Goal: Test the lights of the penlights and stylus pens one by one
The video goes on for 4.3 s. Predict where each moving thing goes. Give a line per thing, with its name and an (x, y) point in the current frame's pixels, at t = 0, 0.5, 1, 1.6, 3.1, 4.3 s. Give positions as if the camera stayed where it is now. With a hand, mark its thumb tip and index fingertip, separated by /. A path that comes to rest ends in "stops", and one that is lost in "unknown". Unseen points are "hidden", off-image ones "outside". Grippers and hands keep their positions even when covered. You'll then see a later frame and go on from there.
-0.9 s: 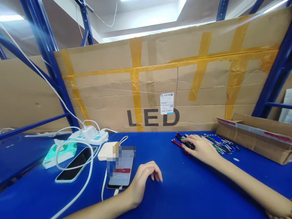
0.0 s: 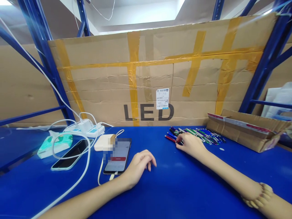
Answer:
red penlight: (172, 139) (157, 155) (152, 161) (166, 148) hidden hidden
pile of multicolored penlights and stylus pens: (198, 136) (198, 136) (198, 136) (190, 135) (155, 135) (145, 134)
left hand: (151, 155)/(154, 168) (158, 158)/(158, 154) (157, 160)/(155, 166) (161, 147)/(164, 150) unknown
right hand: (179, 143)/(177, 143) (159, 152)/(157, 154) (162, 145)/(159, 143) (199, 128)/(203, 127) (157, 132)/(162, 128) (156, 123)/(158, 122)

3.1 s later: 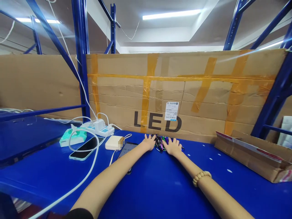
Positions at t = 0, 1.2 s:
pile of multicolored penlights and stylus pens: (161, 144) (152, 141)
right hand: (163, 142)/(168, 138) (163, 132)/(165, 132)

